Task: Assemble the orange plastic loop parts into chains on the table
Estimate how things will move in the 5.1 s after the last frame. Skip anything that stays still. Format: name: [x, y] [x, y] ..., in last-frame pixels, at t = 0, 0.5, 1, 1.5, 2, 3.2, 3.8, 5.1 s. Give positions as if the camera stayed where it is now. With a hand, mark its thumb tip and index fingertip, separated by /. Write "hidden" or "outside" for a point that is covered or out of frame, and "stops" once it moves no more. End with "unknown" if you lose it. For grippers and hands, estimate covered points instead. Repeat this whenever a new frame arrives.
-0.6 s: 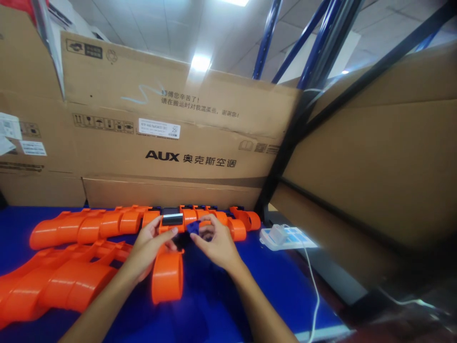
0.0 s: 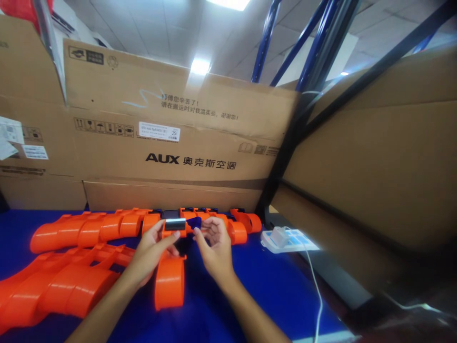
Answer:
orange tape dispenser frame: [170, 271] [173, 270] [172, 274] [169, 285] [169, 284] [178, 290] [191, 261] [170, 237]
small blue plastic side cap: [194, 223] [189, 228] [190, 229] [197, 229] [185, 235] [183, 236] [174, 228] hidden
translucent blue plastic flap: hidden hidden hidden hidden hidden hidden [196, 222] [190, 243]
left hand: [181, 231]/[178, 222] [180, 231]/[179, 221] [184, 239]/[180, 225] [186, 239]/[183, 221] [187, 237]/[191, 226] [183, 236]/[188, 231] [176, 231]/[176, 221] [181, 232]/[171, 220]
right hand: [195, 229]/[203, 223] [190, 237]/[188, 232] [192, 238]/[193, 243] [201, 232]/[197, 221] [189, 231]/[192, 227] [200, 226]/[205, 235] [200, 229]/[199, 220] [183, 256]/[188, 221]

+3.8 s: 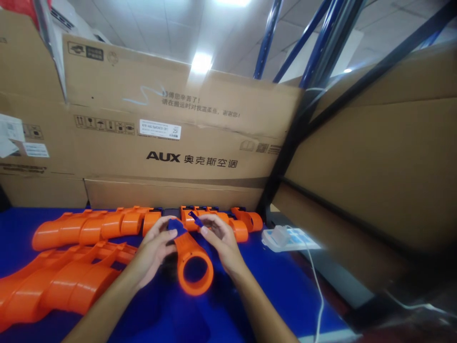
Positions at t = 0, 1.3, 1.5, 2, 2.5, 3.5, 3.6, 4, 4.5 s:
orange tape dispenser frame: [191, 259] [170, 235] [171, 235] [190, 245] [187, 248] [296, 258] [287, 264] [264, 261] [259, 261]
orange tape dispenser frame: [133, 222] [133, 222] [133, 222] [133, 222] [133, 222] [133, 222] [133, 222] [135, 220] [131, 207]
translucent blue plastic flap: [196, 220] [190, 241] [190, 241] [199, 229] [180, 228] hidden hidden hidden hidden
left hand: [177, 229]/[177, 219] [182, 231]/[172, 218] [182, 232]/[170, 220] [172, 225]/[173, 208] [171, 220]/[171, 222] [142, 221]/[146, 202] [134, 223]/[139, 204] [131, 229]/[145, 212] [133, 219]/[141, 199]
right hand: [200, 228]/[200, 219] [184, 254]/[189, 220] [183, 255]/[189, 220] [194, 237]/[192, 219] [209, 235]/[195, 216] [292, 244]/[304, 243] [283, 250]/[294, 250] [265, 254]/[275, 254] [266, 239]/[268, 232]

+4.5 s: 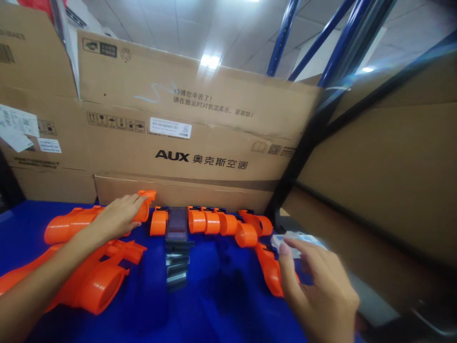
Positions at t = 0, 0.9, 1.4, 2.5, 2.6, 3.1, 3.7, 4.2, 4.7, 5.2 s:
orange tape dispenser frame: [141, 207] [196, 247] [173, 243] [174, 244] [174, 244] [172, 244] [173, 245] [188, 258] stops
metal cutter blade: hidden hidden hidden hidden hidden hidden [191, 240] [210, 212] stops
left hand: [141, 218]/[149, 198] [196, 218]/[196, 204] [173, 210]/[173, 203] [173, 211]/[173, 203] [173, 211]/[173, 203] [172, 211]/[173, 202] [174, 211]/[173, 203] [185, 219]/[182, 209] stops
right hand: [283, 248]/[285, 240] [208, 209]/[202, 217] [188, 274]/[182, 265] [190, 269]/[185, 263] [189, 265]/[186, 263] [189, 258]/[187, 259] [200, 239]/[194, 236] [217, 214]/[217, 214] [216, 215]/[216, 215] [216, 215]/[216, 217]

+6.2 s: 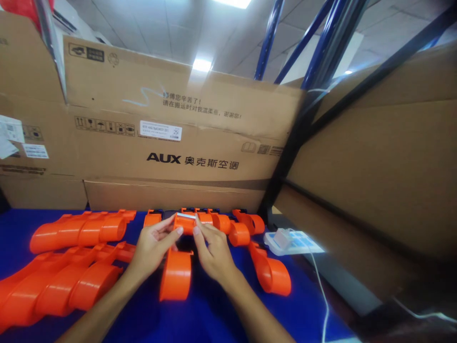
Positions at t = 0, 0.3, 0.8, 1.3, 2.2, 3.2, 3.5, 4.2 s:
orange tape dispenser frame: [177, 265] [171, 262] [170, 263] [163, 253] [168, 257] [180, 270] [172, 264] [178, 272]
metal cutter blade: [186, 216] [183, 211] [183, 212] [173, 204] [179, 208] [187, 219] [178, 213] [184, 220]
black plastic blade holder: hidden hidden hidden hidden [196, 255] [187, 224] [178, 219] [183, 225]
left hand: [180, 228]/[176, 214] [176, 223]/[174, 210] [177, 224]/[175, 211] [168, 215]/[167, 206] [174, 220]/[172, 208] [184, 233]/[184, 219] [179, 227]/[177, 215] [184, 232]/[181, 220]
right hand: [196, 229]/[188, 221] [203, 245]/[200, 245] [208, 282]/[207, 279] [191, 261]/[190, 256] [201, 261]/[197, 253] [200, 233]/[195, 215] [205, 268]/[204, 260] [206, 224]/[208, 221]

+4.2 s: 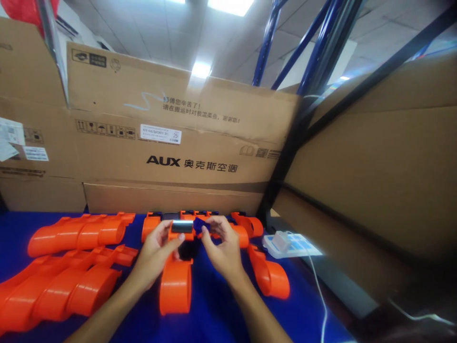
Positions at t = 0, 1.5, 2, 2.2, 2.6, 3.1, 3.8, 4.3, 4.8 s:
orange tape dispenser frame: [176, 274] [176, 273] [174, 276] [171, 284] [172, 287] [162, 266] [156, 255] [164, 263] [161, 262]
small blue plastic side cap: [199, 226] [195, 231] [194, 230] [196, 232] [186, 234] [163, 218] [147, 211] [161, 216] [157, 215]
left hand: [183, 234]/[180, 223] [185, 238]/[179, 223] [184, 233]/[180, 221] [186, 236]/[182, 220] [188, 236]/[193, 224] [164, 216]/[176, 215] [148, 211]/[163, 209] [159, 214]/[172, 212] [157, 214]/[170, 212]
right hand: [205, 226]/[206, 223] [197, 238]/[200, 245] [198, 237]/[202, 241] [203, 227]/[198, 216] [192, 233]/[193, 224] [193, 233]/[191, 246] [201, 255]/[205, 258] [188, 295]/[193, 289] [185, 278]/[195, 277]

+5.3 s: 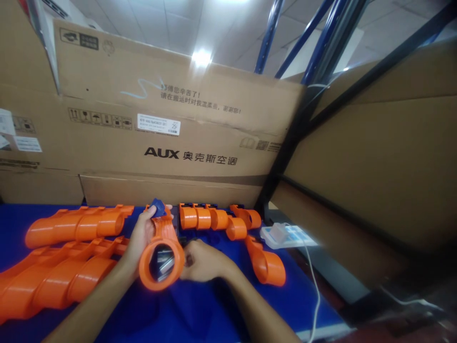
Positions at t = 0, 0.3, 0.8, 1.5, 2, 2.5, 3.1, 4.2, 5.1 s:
orange tape dispenser frame: [162, 252] [164, 257] [184, 266] [193, 244] [195, 242] [180, 230] [169, 225] [178, 222] [134, 215]
small blue plastic side cap: [159, 207] [161, 209] [177, 222] [174, 218] [176, 220] hidden hidden hidden hidden
translucent blue plastic flap: hidden hidden [193, 218] [192, 217] [193, 218] [193, 226] [187, 232] [199, 207] hidden
left hand: [156, 206]/[169, 205] [161, 208]/[173, 205] [178, 222]/[183, 215] [174, 217]/[174, 207] [176, 220]/[175, 207] [173, 226]/[171, 201] [176, 221]/[168, 211] [179, 224]/[175, 205] [138, 207]/[134, 204]
right hand: [182, 272]/[193, 269] [188, 259]/[194, 260] [197, 217]/[205, 225] [196, 223]/[196, 215] [195, 225]/[195, 214] [187, 238]/[189, 211] [183, 243]/[187, 214] [211, 215]/[196, 206] [219, 213]/[190, 230]

